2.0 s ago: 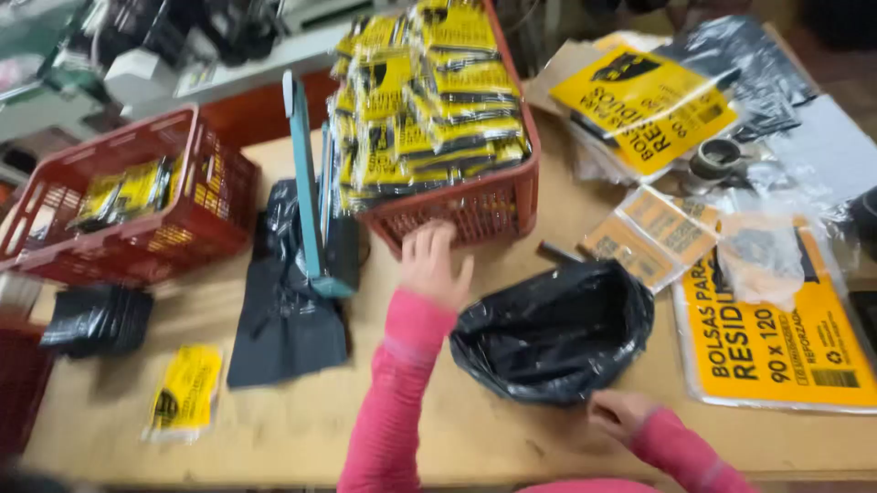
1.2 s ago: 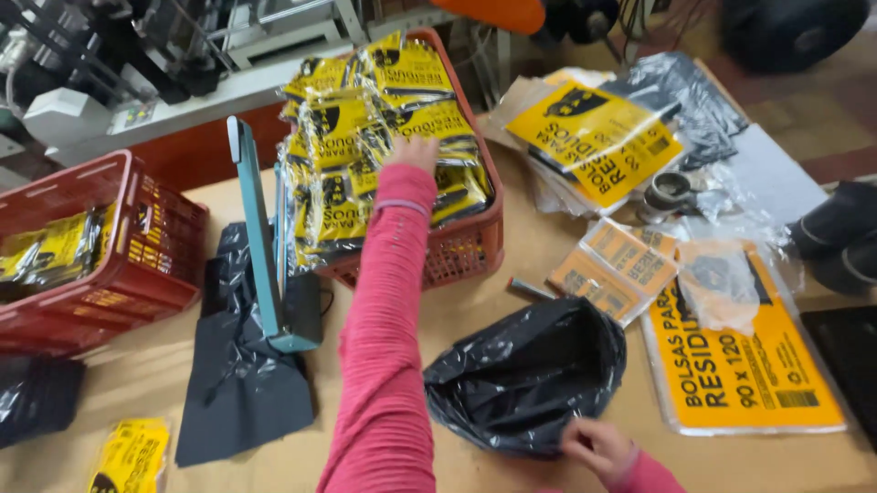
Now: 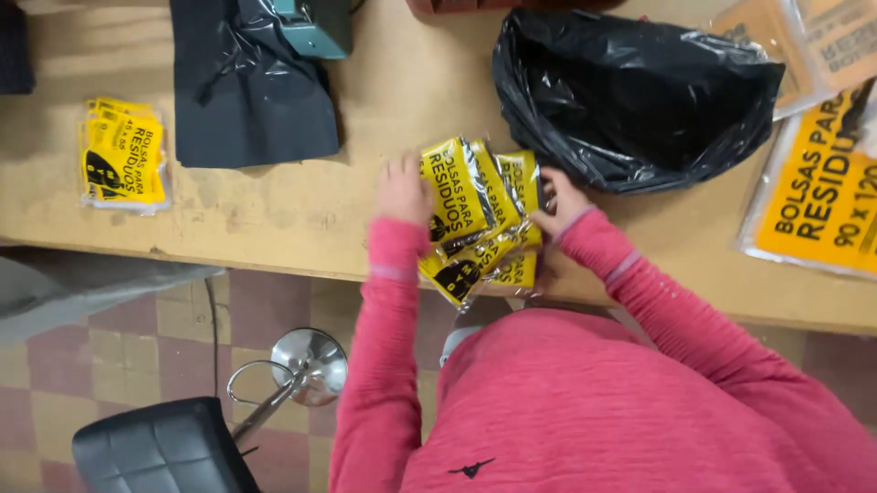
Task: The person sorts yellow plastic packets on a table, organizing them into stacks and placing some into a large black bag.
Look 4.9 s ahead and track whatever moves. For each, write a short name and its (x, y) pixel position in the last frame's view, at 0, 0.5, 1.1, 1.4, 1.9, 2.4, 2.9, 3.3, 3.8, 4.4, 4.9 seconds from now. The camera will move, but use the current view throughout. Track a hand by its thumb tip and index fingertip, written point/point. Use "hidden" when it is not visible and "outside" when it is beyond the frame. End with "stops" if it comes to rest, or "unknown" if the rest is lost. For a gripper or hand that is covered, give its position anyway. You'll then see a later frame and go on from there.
yellow 45x55 bag packet: (456, 194) (460, 229) (494, 218) (470, 232) (453, 244) (428, 235) (419, 237) (419, 237) hidden hidden hidden
yellow 45x55 bag packet: (496, 260) (494, 274) (492, 290) (492, 290) (516, 272) (549, 219) (545, 214) (542, 245) (423, 238) (433, 238) (426, 217)
yellow 45x55 bag packet: (517, 189) (514, 187) (514, 187) (514, 187) (514, 187) (514, 187) (514, 187) (514, 187) (514, 187) (508, 240) (417, 268)
left hand: (426, 184)/(417, 157) (435, 216)/(422, 197) (470, 199)/(460, 187) (448, 223)/(444, 202) (426, 235)/(420, 210) (405, 230)/(384, 203) (528, 188)/(515, 173) (495, 233)/(494, 203) (389, 217)/(362, 201) (389, 239)/(356, 226) (422, 251)/(414, 228)
right hand: (528, 216)/(542, 171) (504, 259)/(507, 253) (536, 229)/(546, 229) (518, 226)/(529, 222) (541, 244)/(555, 224) (589, 213)/(604, 204) (578, 211)/(600, 200) (586, 253)/(593, 239) (448, 233)/(454, 225) (559, 264)/(589, 249) (503, 255)/(509, 230)

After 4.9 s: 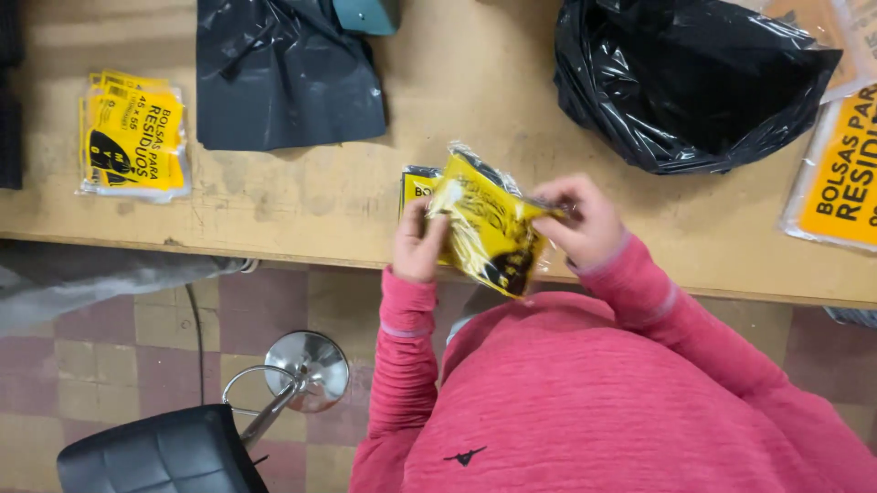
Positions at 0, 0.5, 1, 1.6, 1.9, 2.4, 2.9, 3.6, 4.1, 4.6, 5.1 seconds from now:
yellow 45x55 bag packet: (488, 223) (444, 211) (446, 212) (454, 196) (458, 190) (438, 77) (488, 62) stops
yellow 45x55 bag packet: hidden hidden hidden hidden hidden hidden outside outside outside (768, 52) (619, 223)
yellow 45x55 bag packet: hidden hidden hidden hidden hidden hidden hidden outside outside (591, 173) (574, 173)
left hand: (448, 224)/(437, 201) (413, 213)/(383, 213) (405, 217)/(383, 220) (407, 207)/(400, 210) (412, 195)/(394, 185) (398, 132)/(366, 106) outside outside outside (615, 207)/(610, 198) (532, 171)/(573, 177)
right hand: (539, 223)/(547, 196) (487, 213)/(513, 188) (496, 210)/(502, 206) (510, 187)/(513, 187) (504, 179)/(507, 178) (482, 89)/(480, 73) outside outside outside (788, 74)/(812, 32) (702, 213)/(700, 222)

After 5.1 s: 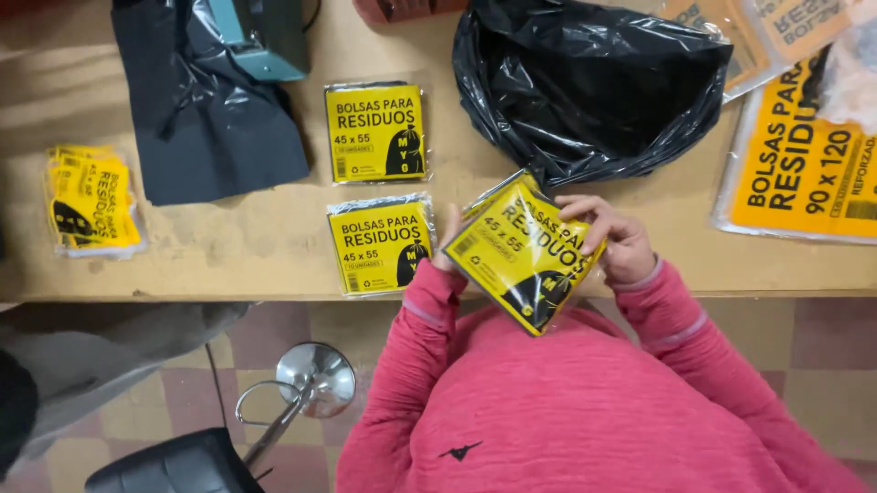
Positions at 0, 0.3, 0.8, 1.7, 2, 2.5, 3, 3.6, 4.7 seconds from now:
yellow 45x55 bag packet: (525, 255) (528, 232) (515, 250) (508, 253) (512, 249) (435, 176) (382, 146) stops
yellow 45x55 bag packet: (496, 203) hidden hidden hidden hidden (528, 246) (517, 248) (527, 262) (423, 269)
left hand: (454, 205)/(499, 205) (491, 213)/(498, 196) (486, 240)/(472, 223) (486, 250)/(466, 226) (482, 250)/(465, 233) (388, 195)/(375, 191) (496, 242)/(479, 212) (504, 239)/(497, 216) (318, 275)/(303, 274)
right hand: (589, 244)/(588, 253) (604, 241)/(574, 233) (562, 250)/(563, 250) (570, 254)/(577, 239) (563, 239)/(566, 238) (562, 226)/(589, 202) (560, 240)/(563, 234) (550, 268)/(557, 263) (461, 262)/(472, 258)

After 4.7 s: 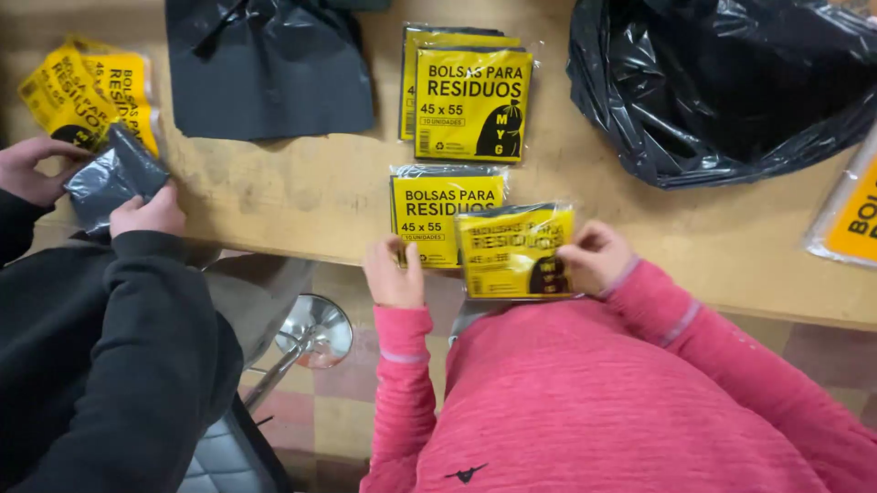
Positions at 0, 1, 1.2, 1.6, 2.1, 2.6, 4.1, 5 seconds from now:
yellow 45x55 bag packet: hidden (462, 222) (462, 222) (462, 222) (462, 222) (456, 224) (470, 241) (476, 217)
yellow 45x55 bag packet: (441, 215) (449, 230) (454, 224) (482, 109) (528, 86) stops
yellow 45x55 bag packet: (517, 252) (577, 246) stops
left hand: (413, 245)/(397, 242) (412, 251)/(405, 249) (408, 229)/(400, 225) (423, 101)/(408, 87) (418, 153)/(389, 134) (417, 232)/(410, 225) (436, 255)/(421, 251) (437, 255)/(427, 254)
right hand: (562, 251)/(575, 247) (493, 212)/(494, 201) (506, 192)/(508, 189) (523, 129)/(529, 110) (522, 157)/(530, 141) (505, 214)/(507, 197) (527, 224)/(524, 214) (573, 213)/(580, 176)

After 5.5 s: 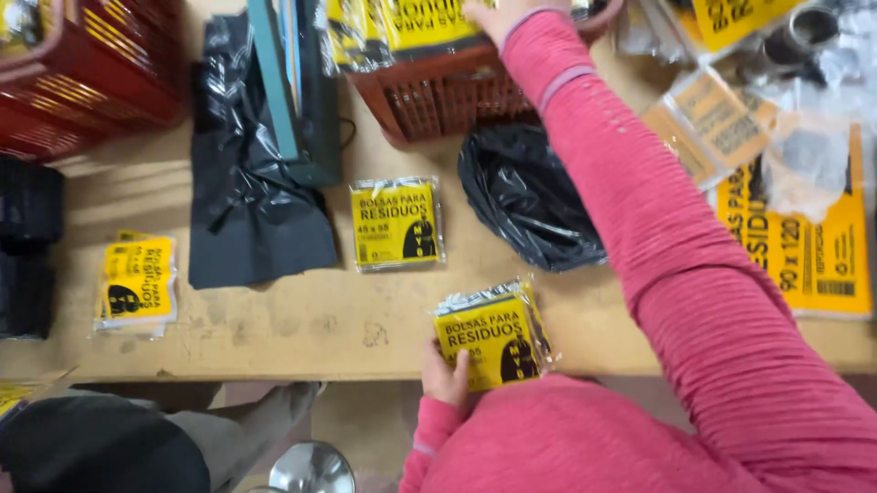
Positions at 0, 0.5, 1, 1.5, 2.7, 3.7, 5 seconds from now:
yellow 45x55 bag packet: (438, 21) (386, 181) (425, 274) (469, 319) (443, 366) (469, 344) (540, 323)
yellow 45x55 bag packet: hidden outside outside (439, 125) (560, 313) (617, 309) (617, 309)
left hand: (465, 352)/(441, 335) (405, 206)/(363, 179) (402, 282)/(393, 268) (455, 300)/(424, 277) (424, 349)/(409, 337) (433, 341)/(422, 322) (532, 342)/(529, 309)
right hand: (472, 11)/(502, 0) (420, 164)/(417, 153) (433, 10)/outside (485, 155)/(494, 120) (613, 315)/(615, 310) (498, 343)/(502, 335) (567, 330)/(556, 299)

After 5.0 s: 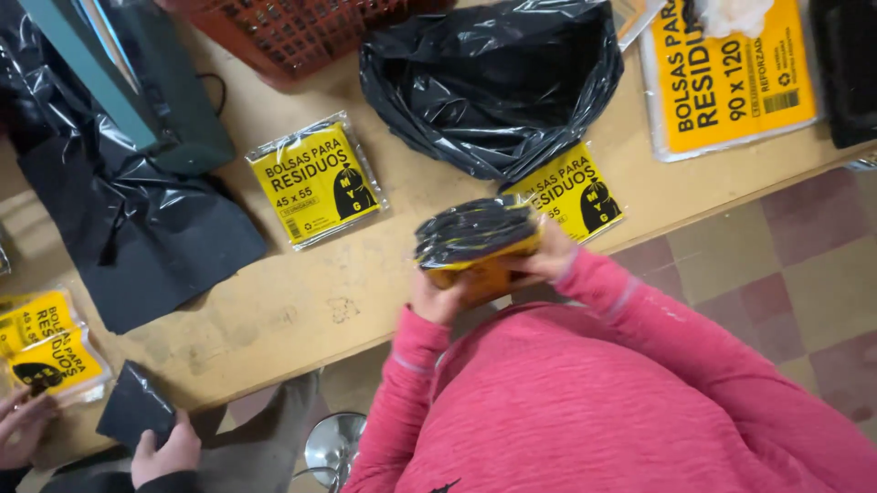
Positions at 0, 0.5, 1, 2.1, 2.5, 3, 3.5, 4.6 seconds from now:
yellow 45x55 bag packet: (477, 246) (574, 210) (583, 220) (583, 204) (580, 203) (578, 204) (554, 209) (516, 228)
left hand: (473, 269)/(461, 236) (558, 229)/(524, 216) (502, 235)/(488, 221) (554, 212)/(518, 166) (550, 212)/(529, 175) (552, 216)/(553, 189) (543, 211)/(509, 191) (349, 110)/(271, 91)
right hand: (505, 245)/(487, 215) (581, 208)/(594, 175) (594, 208)/(556, 209) (562, 185)/(524, 185) (591, 182)/(555, 182) (606, 199)/(569, 198) (561, 192)/(526, 190) (426, 24)/outside

